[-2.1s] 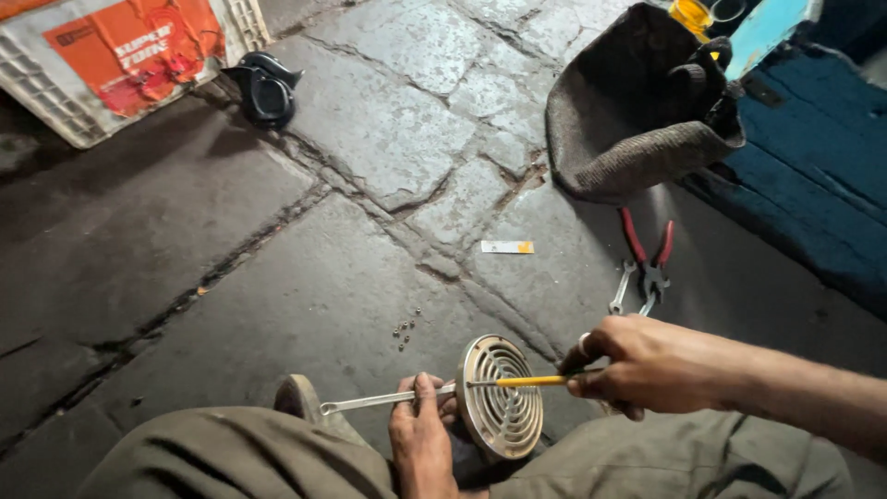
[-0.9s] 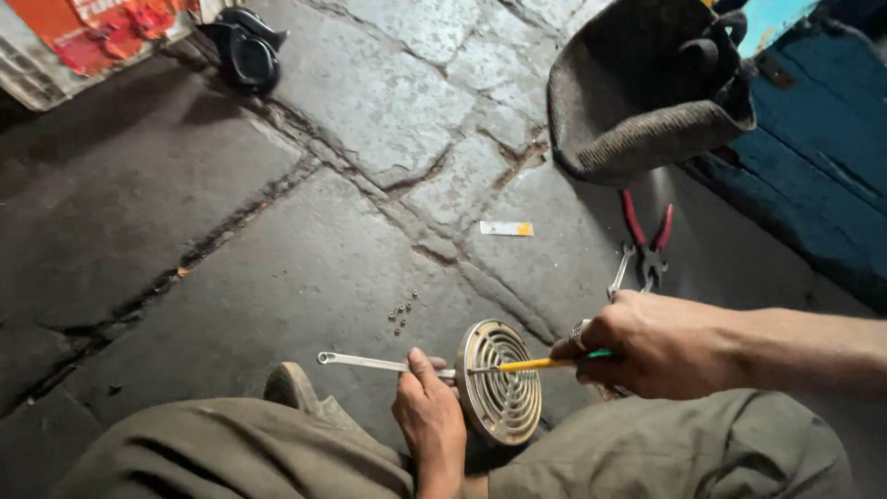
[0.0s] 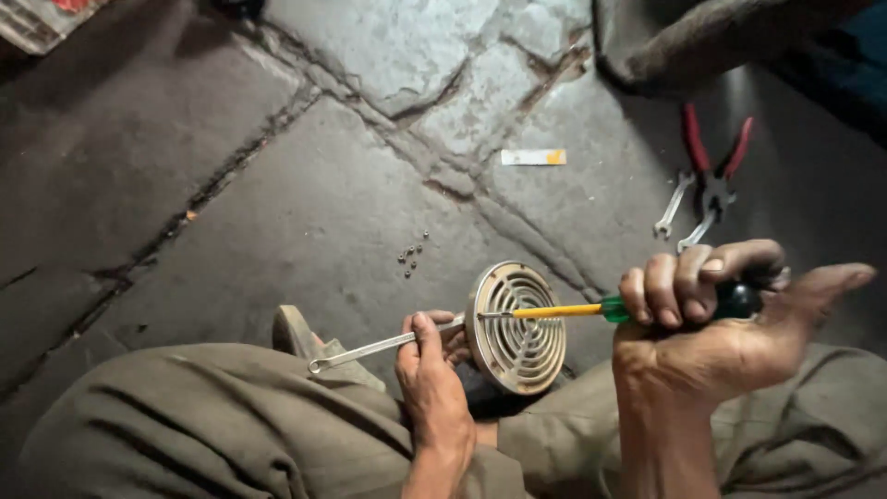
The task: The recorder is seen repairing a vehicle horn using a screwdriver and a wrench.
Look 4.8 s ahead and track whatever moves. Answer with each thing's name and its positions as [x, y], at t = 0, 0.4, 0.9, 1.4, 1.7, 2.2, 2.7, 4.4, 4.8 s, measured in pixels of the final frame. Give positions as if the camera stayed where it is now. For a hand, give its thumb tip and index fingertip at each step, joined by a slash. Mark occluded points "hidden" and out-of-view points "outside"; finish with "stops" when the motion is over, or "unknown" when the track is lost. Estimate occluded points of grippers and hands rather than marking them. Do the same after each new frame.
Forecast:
yellow and green screwdriver: [596, 309] [586, 299] [588, 309] [585, 309] [582, 312] [584, 319] [575, 337] hidden [299, 368]
long silver ring wrench: [387, 344] [389, 315] [385, 292] [384, 286] [386, 284] [391, 283] [412, 266] [366, 298] [366, 298]
left hand: [418, 319]/[449, 321] [406, 312]/[441, 313] [405, 303]/[440, 311] [405, 295]/[439, 308] [407, 293]/[440, 311] [412, 289]/[442, 312] [433, 286]/[449, 321] unknown
right hand: [853, 299]/[711, 308] [784, 257]/[700, 296] [756, 263]/[722, 310] [755, 259]/[724, 318] [753, 260]/[721, 322] [758, 270]/[722, 335] [772, 276]/[715, 362] [797, 380]/[769, 426] [715, 384]/[683, 408]

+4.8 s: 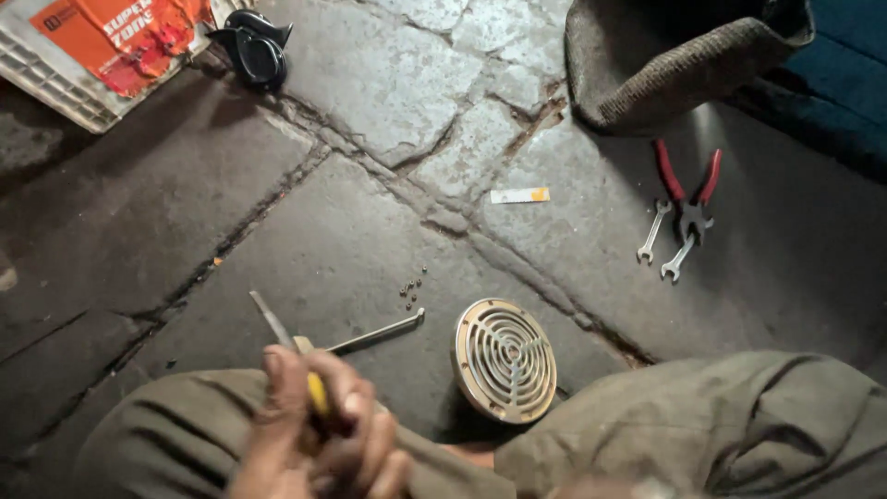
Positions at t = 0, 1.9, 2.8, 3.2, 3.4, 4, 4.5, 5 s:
round metal horn with grille: [504, 360] [504, 360] [504, 360] [504, 360] [504, 360] [504, 360] [524, 373] [524, 364]
yellow and green screwdriver: [319, 395] [548, 447] [668, 354] [679, 354] [672, 354] [638, 351] [530, 354] [528, 339]
long silver ring wrench: [370, 337] [370, 337] [384, 361] [405, 380] [411, 377] [406, 382] [405, 369] [402, 373]
left hand: [280, 356]/[361, 405] [391, 343]/[440, 355] [404, 357]/[406, 357] [418, 371]/[436, 361] [416, 367]/[432, 355] [416, 372]/[432, 362] [448, 375]/[457, 368] [448, 369]/[460, 363]
right hand: [703, 411]/[676, 436] [586, 481]/[571, 467] [687, 382]/[656, 376] [697, 381]/[662, 375] [684, 374]/[652, 370] [650, 371]/[625, 369] [522, 384]/[523, 373] [520, 363]/[520, 362]

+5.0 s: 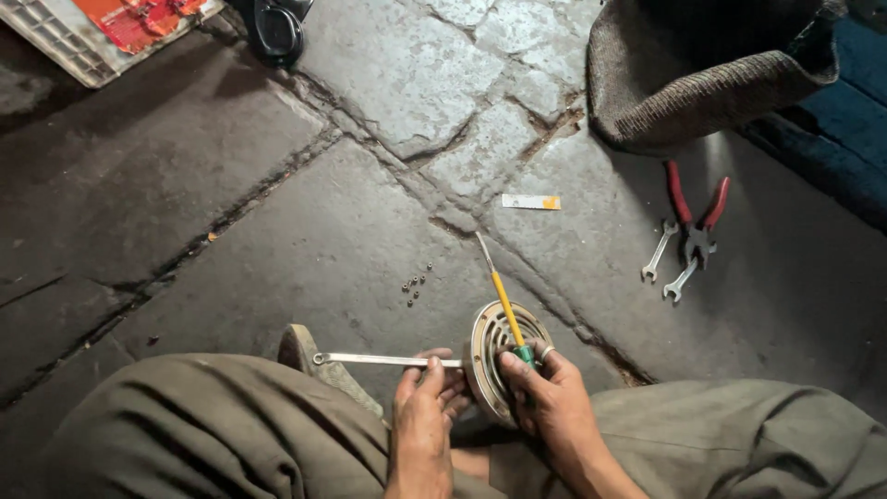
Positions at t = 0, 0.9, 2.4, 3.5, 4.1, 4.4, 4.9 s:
round metal horn with grille: [507, 360] [514, 365] [522, 368] [521, 362] [514, 354] [518, 361] [532, 365]
yellow and green screwdriver: [517, 337] [606, 400] [603, 339] [601, 346] [583, 330] [594, 334] [655, 303]
long silver ring wrench: [388, 360] [397, 329] [402, 335] [401, 335] [387, 357] [402, 344] [398, 319]
left hand: [433, 360]/[446, 354] [445, 339]/[454, 347] [432, 337]/[465, 351] [429, 342]/[462, 357] [426, 345]/[457, 354] [438, 349]/[460, 370] [435, 325]/[447, 338]
right hand: [507, 359]/[507, 358] [641, 426]/[637, 392] [646, 244]/[633, 274] [758, 274]/[692, 314] [719, 257]/[676, 297] [706, 241]/[677, 284] [793, 205]/[752, 253]

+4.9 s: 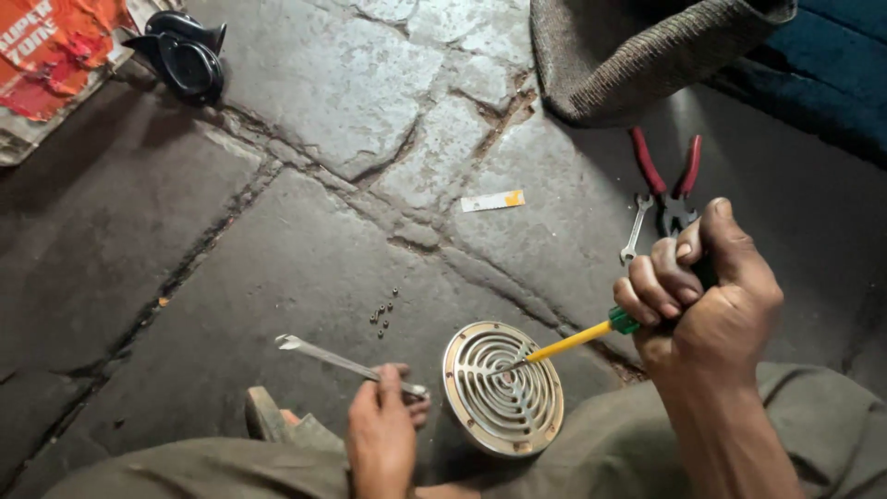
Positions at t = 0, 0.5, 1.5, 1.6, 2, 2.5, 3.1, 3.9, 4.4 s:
round metal horn with grille: [503, 390] [500, 386] [499, 385] [499, 385] [500, 384] [495, 381] [498, 385] [486, 369] [480, 372]
yellow and green screwdriver: [601, 328] [532, 247] [507, 252] [505, 253] [500, 251] [525, 265] [581, 347] [605, 428] [606, 423]
long silver ring wrench: [352, 366] [385, 312] [387, 314] [386, 316] [386, 310] [390, 306] [427, 347] [391, 348] [364, 349]
left hand: [392, 366]/[410, 375] [409, 317]/[430, 328] [416, 315]/[435, 329] [416, 314]/[434, 327] [420, 312]/[433, 326] [432, 321]/[439, 327] [437, 368]/[435, 369] [418, 366]/[421, 370] [405, 370]/[399, 362]
right hand: [729, 201]/[695, 260] [625, 164]/[603, 190] [618, 160]/[590, 191] [614, 162]/[587, 193] [597, 161]/[575, 193] [599, 172]/[579, 202] [706, 206]/[674, 236] [740, 272]/[705, 296] [743, 270]/[706, 294]

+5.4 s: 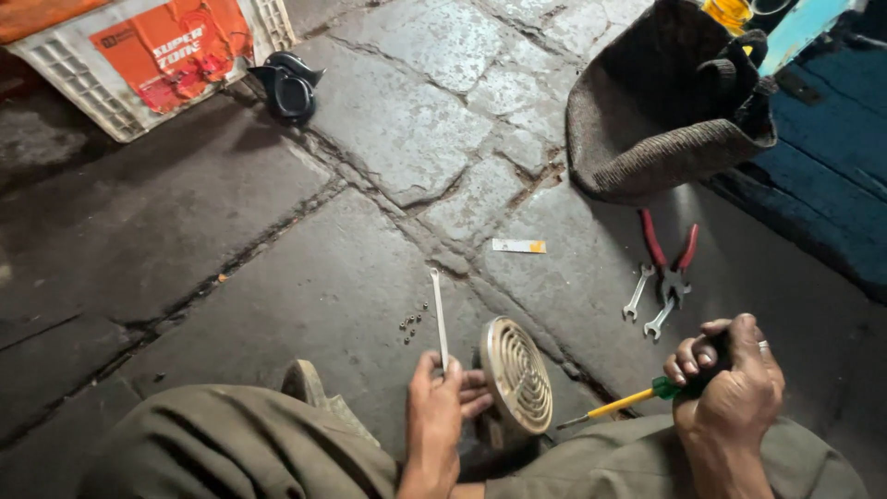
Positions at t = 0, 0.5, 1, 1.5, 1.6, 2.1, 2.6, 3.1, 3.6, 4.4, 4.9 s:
round metal horn with grille: [514, 378] [544, 373] [495, 351] [495, 359] [498, 358] [498, 358] [498, 358] [498, 358] [502, 356] [510, 355] [500, 350]
yellow and green screwdriver: [646, 394] [584, 388] [576, 347] [576, 347] [576, 347] [672, 350] [641, 357] [646, 351] [620, 376] [612, 387] [615, 364]
long silver ring wrench: [442, 330] [512, 285] [492, 312] [406, 304] [423, 304] [457, 339] [438, 413] [431, 419] [505, 395] stops
left hand: [461, 367]/[465, 367] [520, 316]/[525, 321] [517, 353]/[521, 355] [415, 338]/[429, 343] [419, 339]/[431, 344] [440, 362]/[441, 369] [415, 444]/[402, 423] [408, 453]/[394, 432] [503, 368]/[468, 330] [525, 369]/[513, 322] [516, 357]/[493, 320]
right hand: [754, 318]/[716, 332] [540, 304]/[577, 291] [513, 331]/[502, 303] [518, 307]/[509, 295] [538, 282]/[533, 274] [654, 333]/[663, 323] [644, 399]/[651, 347] [626, 420]/[631, 365] [616, 424]/[620, 378] [604, 426]/[612, 383] [597, 410]/[608, 366]

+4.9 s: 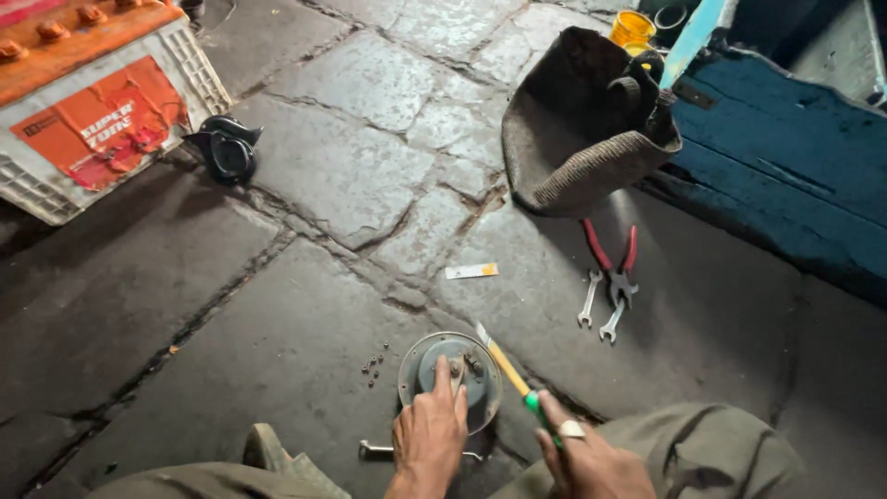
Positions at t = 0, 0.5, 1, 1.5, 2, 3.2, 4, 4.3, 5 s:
round metal horn with grille: [450, 384] [445, 383] [420, 368] [417, 359] [408, 350] [456, 421] [462, 417] stops
yellow and green screwdriver: [524, 391] [525, 381] [514, 403] [519, 384] hidden [546, 356] [495, 360] stops
left hand: [463, 389]/[439, 356] [456, 391]/[432, 349] [432, 365]/[403, 341] [423, 360]/[395, 337] [412, 350]/[387, 335] [429, 375]/[452, 349] [423, 389]/[424, 384] [417, 387]/[416, 384] [421, 390]/[425, 389]
right hand: [543, 429]/[545, 385] [542, 430]/[544, 384] [539, 440]/[538, 398] [525, 447]/[526, 402] unknown

